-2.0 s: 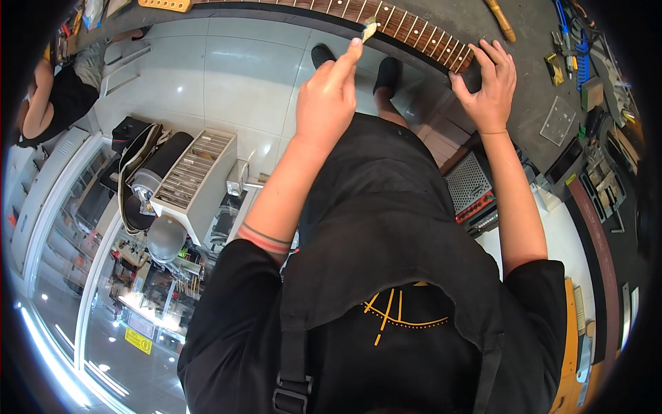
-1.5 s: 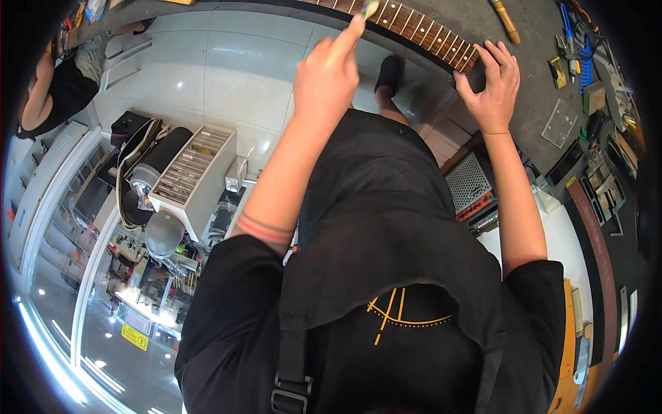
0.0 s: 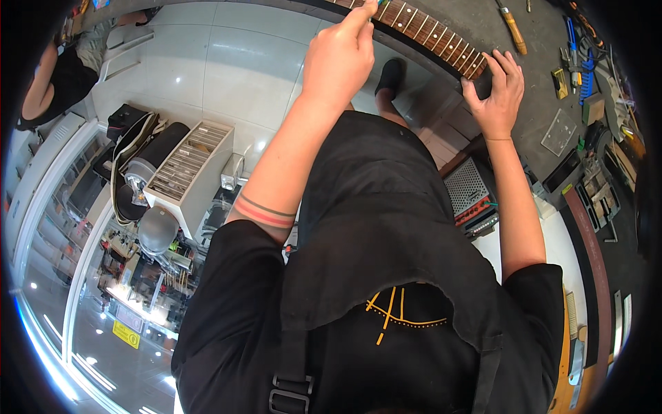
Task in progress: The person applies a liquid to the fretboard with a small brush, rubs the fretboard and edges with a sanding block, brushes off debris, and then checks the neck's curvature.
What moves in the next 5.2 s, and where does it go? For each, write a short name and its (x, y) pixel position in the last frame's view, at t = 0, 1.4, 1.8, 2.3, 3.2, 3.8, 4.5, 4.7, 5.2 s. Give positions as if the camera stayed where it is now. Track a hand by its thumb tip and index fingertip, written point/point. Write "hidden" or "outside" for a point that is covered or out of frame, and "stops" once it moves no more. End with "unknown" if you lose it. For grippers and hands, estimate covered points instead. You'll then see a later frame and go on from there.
wooden guitar neck: (385, 10) (365, 0) outside outside (358, 0) (352, 2) (358, 2) (359, 2) (348, 3)
blue toothbrush: (370, 12) (396, 54) outside (264, 4) (321, 13) outside outside outside outside
left hand: (366, 33)/(371, 10) (359, 54)/(369, 29) (263, 15)/outside (269, 23)/outside (308, 35)/(316, 4) (287, 10)/outside (262, 9)/outside (250, 5)/outside (267, 8)/outside

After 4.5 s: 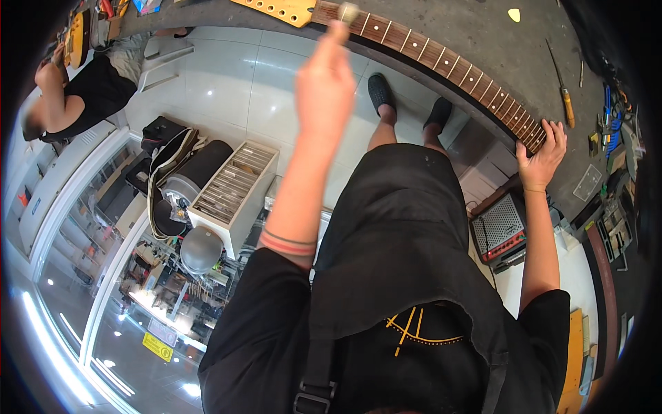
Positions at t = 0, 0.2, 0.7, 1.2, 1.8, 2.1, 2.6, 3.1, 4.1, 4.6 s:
wooden guitar neck: (430, 52) (431, 52) (422, 53) (424, 50) (445, 65) (455, 69) (459, 73) (459, 72) (454, 80) (456, 88)
blue toothbrush: (339, 33) (367, 42) (361, 42) (381, 56) (516, 135) (496, 115) (518, 132) (509, 123) (511, 147) (503, 150)
left hand: (360, 60)/(359, 31) (348, 54)/(348, 27) (368, 62)/(366, 37) (405, 82)/(406, 57) (503, 143)/(511, 125) (500, 134)/(505, 115) (508, 140)/(515, 122) (506, 140)/(512, 123) (497, 157)/(509, 142) (493, 161)/(509, 148)

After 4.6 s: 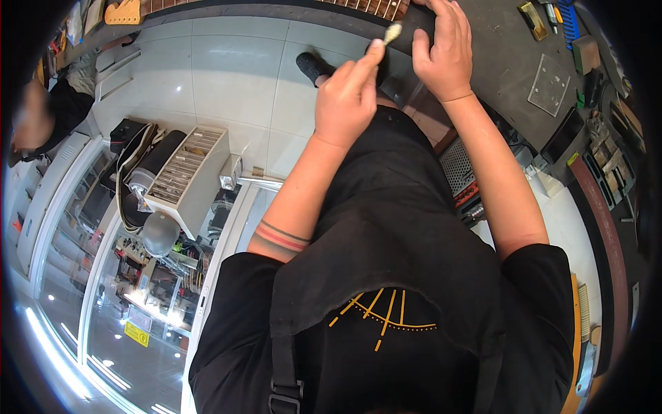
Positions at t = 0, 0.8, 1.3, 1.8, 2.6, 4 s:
wooden guitar neck: (269, 1) (393, 10) (378, 6) (392, 5) outside outside
blue toothbrush: (379, 50) (357, 28) (383, 37) (279, 20) (284, 13) hidden
left hand: (373, 69)/(382, 43) (354, 49)/(358, 24) (373, 59)/(389, 34) (295, 27)/(289, 4) (292, 29)/(289, 4) (183, 22)/(178, 4)
right hand: (428, 33)/outside (426, 33)/outside (428, 33)/outside (430, 36)/outside (398, 21)/outside (414, 27)/outside

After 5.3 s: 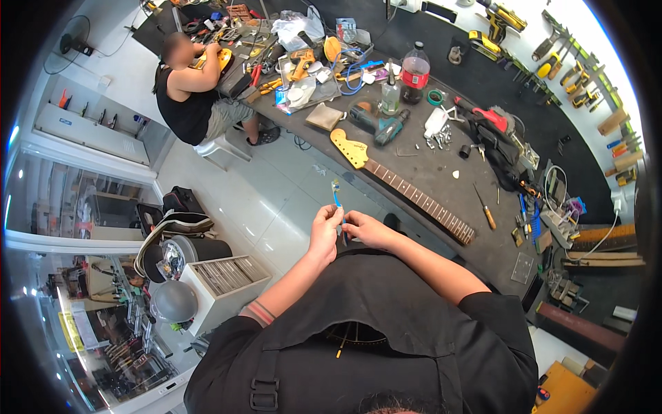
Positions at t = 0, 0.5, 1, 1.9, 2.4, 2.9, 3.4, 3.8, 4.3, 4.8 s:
blue toothbrush: (339, 209) (367, 131) (399, 179) (489, 223) (491, 191) stops
gray-tan sanding block: (325, 117) (325, 117) (325, 117) (322, 131) (367, 197) (419, 214) (435, 226) (437, 221) (428, 206) (387, 177)
left hand: (339, 206)/(340, 204) (344, 205)/(341, 201) (321, 146)/(325, 126) (326, 115)/(329, 115) (369, 188)/(366, 180) (418, 231)/(420, 202) (424, 235)/(431, 212) (426, 231)/(433, 212) (419, 214)/(425, 197) (399, 197)/(401, 180)
right hand: (342, 225)/(341, 221) (370, 138)/(368, 143) (404, 193)/(404, 193) (487, 233)/(489, 233) (458, 234)/(460, 219) (458, 250)/(466, 226) stops

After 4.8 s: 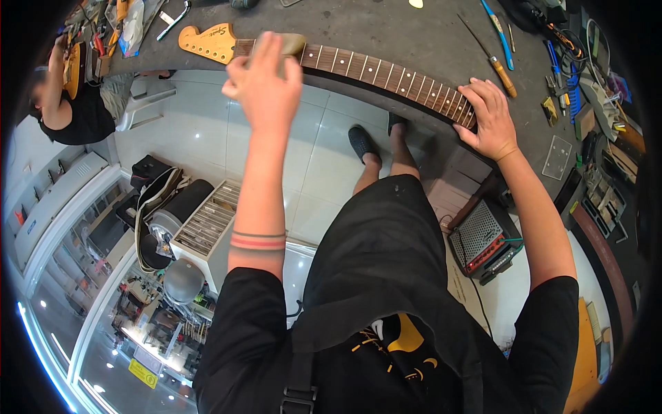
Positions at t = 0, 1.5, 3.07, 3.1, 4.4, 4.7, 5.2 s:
wooden guitar neck: (331, 60) (350, 60) (318, 69) (318, 69) (315, 64) (335, 63) (345, 33)
gray-tan sanding block: (281, 49) (252, 44) (444, 100) (455, 105) (461, 108) (294, 66) (265, 46)
left hand: (320, 69)/(311, 39) (266, 55)/(255, 36) (418, 109)/(429, 82) (437, 119)/(450, 93) (453, 127)/(467, 106) (307, 87)/(303, 56) (279, 63)/(262, 43)
right hand: (459, 123)/(461, 87) (463, 122)/(463, 86) (447, 120)/(474, 70) (447, 119)/(474, 69) (450, 122)/(477, 70) (448, 121)/(472, 70) (429, 93)/(428, 58)

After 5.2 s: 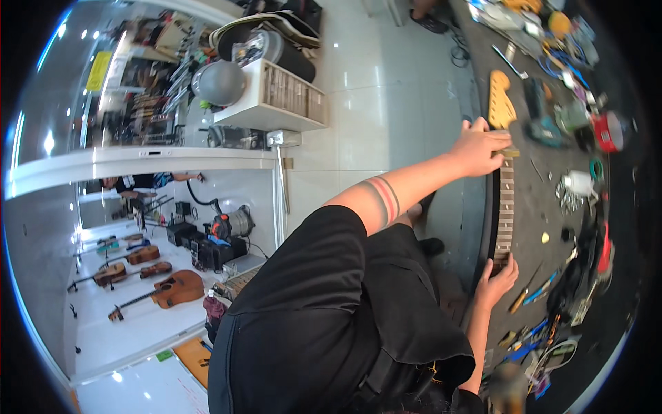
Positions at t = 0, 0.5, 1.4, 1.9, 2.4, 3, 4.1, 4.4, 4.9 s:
wooden guitar neck: (506, 186) (508, 167) (504, 170) (506, 187) (507, 187) (508, 187) (505, 179) (509, 185) (506, 197)
gray-tan sanding block: (504, 148) (467, 172) (491, 215) (511, 162) (514, 187) (517, 165) (516, 152) (515, 178) (521, 165)
left hand: (497, 164)/(506, 146) (468, 156)/(480, 168) (484, 236)/(501, 206) (505, 185)/(521, 168) (499, 196)/(518, 190) (508, 168)/(521, 158) (509, 168)/(521, 156) (503, 187)/(520, 180) (507, 174)/(525, 171)
right hand: (490, 259)/(512, 251) (501, 225)/(517, 220) (490, 252)/(512, 242) (495, 257)/(509, 249) (494, 257)/(510, 248) (496, 257)/(511, 249) (495, 255)/(510, 246) (495, 254)/(511, 246) (482, 287)/(498, 282)

